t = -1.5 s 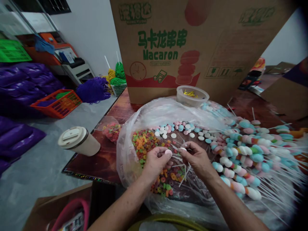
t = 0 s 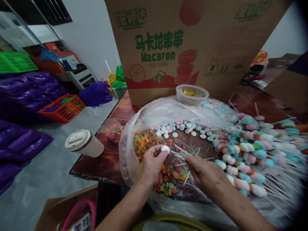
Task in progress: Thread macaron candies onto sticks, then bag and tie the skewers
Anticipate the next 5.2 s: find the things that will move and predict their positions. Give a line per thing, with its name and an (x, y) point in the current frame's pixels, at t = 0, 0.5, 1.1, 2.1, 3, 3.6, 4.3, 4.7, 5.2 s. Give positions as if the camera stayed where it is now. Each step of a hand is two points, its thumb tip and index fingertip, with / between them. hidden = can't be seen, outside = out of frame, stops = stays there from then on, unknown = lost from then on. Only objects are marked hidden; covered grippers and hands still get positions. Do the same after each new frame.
macaron candy skewer on white stick: (179, 156) (175, 159) (180, 165) (178, 161) (186, 162) (183, 165) (189, 133) (189, 142) (185, 158)
left hand: (168, 151)/(165, 147) (169, 160)/(171, 153) (180, 170)/(185, 163) (169, 154)/(170, 150) (173, 150)/(173, 149) (175, 161)/(178, 157) (171, 138)/(171, 136) (185, 150)/(182, 143) (173, 146)/(170, 140)
right hand: (189, 164)/(181, 160) (189, 173)/(181, 168) (188, 173)/(181, 172) (188, 172)/(183, 170) (193, 171)/(188, 172) (191, 175)/(186, 176) (185, 138)/(182, 138) (183, 144)/(182, 141) (192, 167)/(185, 165)

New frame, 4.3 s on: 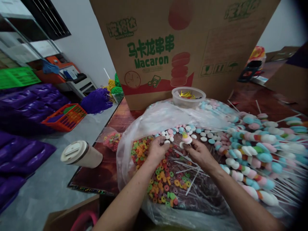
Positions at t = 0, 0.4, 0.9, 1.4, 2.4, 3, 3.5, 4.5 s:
macaron candy skewer on white stick: (187, 139) (185, 149) (183, 167) (182, 166) (166, 171) (193, 161) (184, 168) (177, 174)
left hand: (169, 144)/(169, 142) (181, 159)/(179, 151) (170, 155)/(167, 148) (169, 159)/(170, 151) (162, 157)/(164, 160) (174, 151)/(172, 152) (166, 154)/(165, 152) (166, 163)/(169, 157)
right hand: (182, 145)/(180, 144) (179, 152)/(179, 149) (191, 177)/(184, 174) (191, 177)/(187, 179) (176, 183)/(173, 190) (199, 171)/(195, 172) (192, 179)/(187, 181) (185, 186)/(181, 190)

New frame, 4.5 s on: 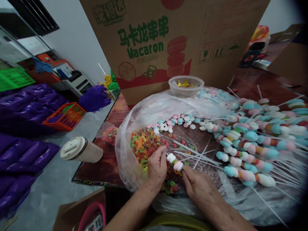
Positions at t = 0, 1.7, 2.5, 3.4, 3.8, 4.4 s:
macaron candy skewer on white stick: (176, 163) (206, 152) (185, 163) (193, 141) (189, 138) (198, 135)
left hand: (165, 153)/(167, 147) (172, 139)/(174, 141) (174, 150)/(173, 148) (173, 145)/(174, 145) (169, 131)/(170, 131) (189, 156)/(185, 149)
right hand: (184, 173)/(180, 177) (207, 163)/(206, 172) (194, 176)/(191, 180) (190, 149)/(187, 147) (188, 151)/(183, 148) (194, 148)/(191, 143)

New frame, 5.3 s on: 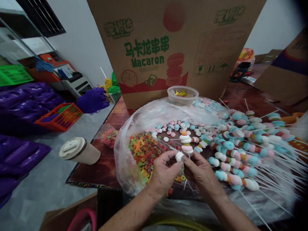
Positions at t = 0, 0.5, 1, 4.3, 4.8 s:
macaron candy skewer on white stick: (186, 144) (183, 162) (182, 162) (196, 144) (267, 137)
left hand: (185, 162)/(181, 155) (172, 153)/(171, 148) (169, 155)/(170, 149) (193, 152)/(192, 160) (294, 148)/(295, 160)
right hand: (184, 156)/(181, 151) (197, 181)/(193, 183) (196, 182)/(193, 184) unknown

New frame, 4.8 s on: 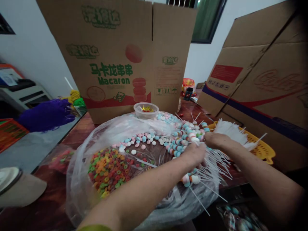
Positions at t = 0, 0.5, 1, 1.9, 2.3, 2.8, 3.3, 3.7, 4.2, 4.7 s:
macaron candy skewer on white stick: hidden hidden (156, 166) (135, 157) (134, 162) (139, 163) (140, 161) (142, 175) (139, 176) (151, 168)
left hand: (205, 145)/(207, 154) (149, 201)/(151, 202) (126, 159)/(127, 161) (134, 163)/(135, 162) (135, 167)/(137, 165) (136, 171)/(138, 167) (135, 172)/(134, 170) (134, 170)/(133, 165) (132, 179)/(136, 171) (134, 169)/(136, 160)
right hand: (202, 136)/(205, 135) (191, 151)/(185, 147) (157, 174)/(159, 181) (132, 166)/(131, 167) (138, 168)/(136, 165) (136, 168)/(136, 167) (139, 170)/(138, 170) (150, 187)/(144, 182) (149, 187)/(144, 185) (153, 175)/(149, 176)

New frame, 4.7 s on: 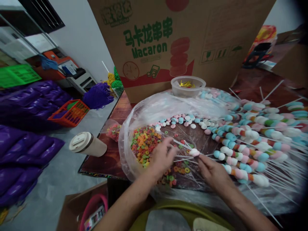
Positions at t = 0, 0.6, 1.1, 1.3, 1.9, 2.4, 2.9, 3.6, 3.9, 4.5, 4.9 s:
macaron candy skewer on white stick: (194, 153) (201, 164) (199, 165) (195, 161) (192, 157) (194, 163) (191, 154) (192, 160) (195, 158) (188, 157) (189, 120)
left hand: (175, 150)/(176, 141) (165, 133)/(168, 132) (174, 146)/(175, 147) (177, 147)/(176, 146) (181, 156)/(182, 154) (168, 131)/(169, 130) (173, 141)/(171, 141) (184, 149)/(185, 153) (171, 138)/(172, 139) (180, 155)/(182, 154) (175, 125)/(176, 124)
right hand: (197, 160)/(191, 159) (205, 171)/(202, 177) (204, 173)/(201, 178) (201, 170)/(198, 174) (199, 167)/(195, 170) (199, 170)/(195, 172) (197, 165)/(192, 168) (195, 166)/(192, 171) (198, 166)/(194, 171) (196, 168)/(190, 167) (188, 125)/(186, 125)

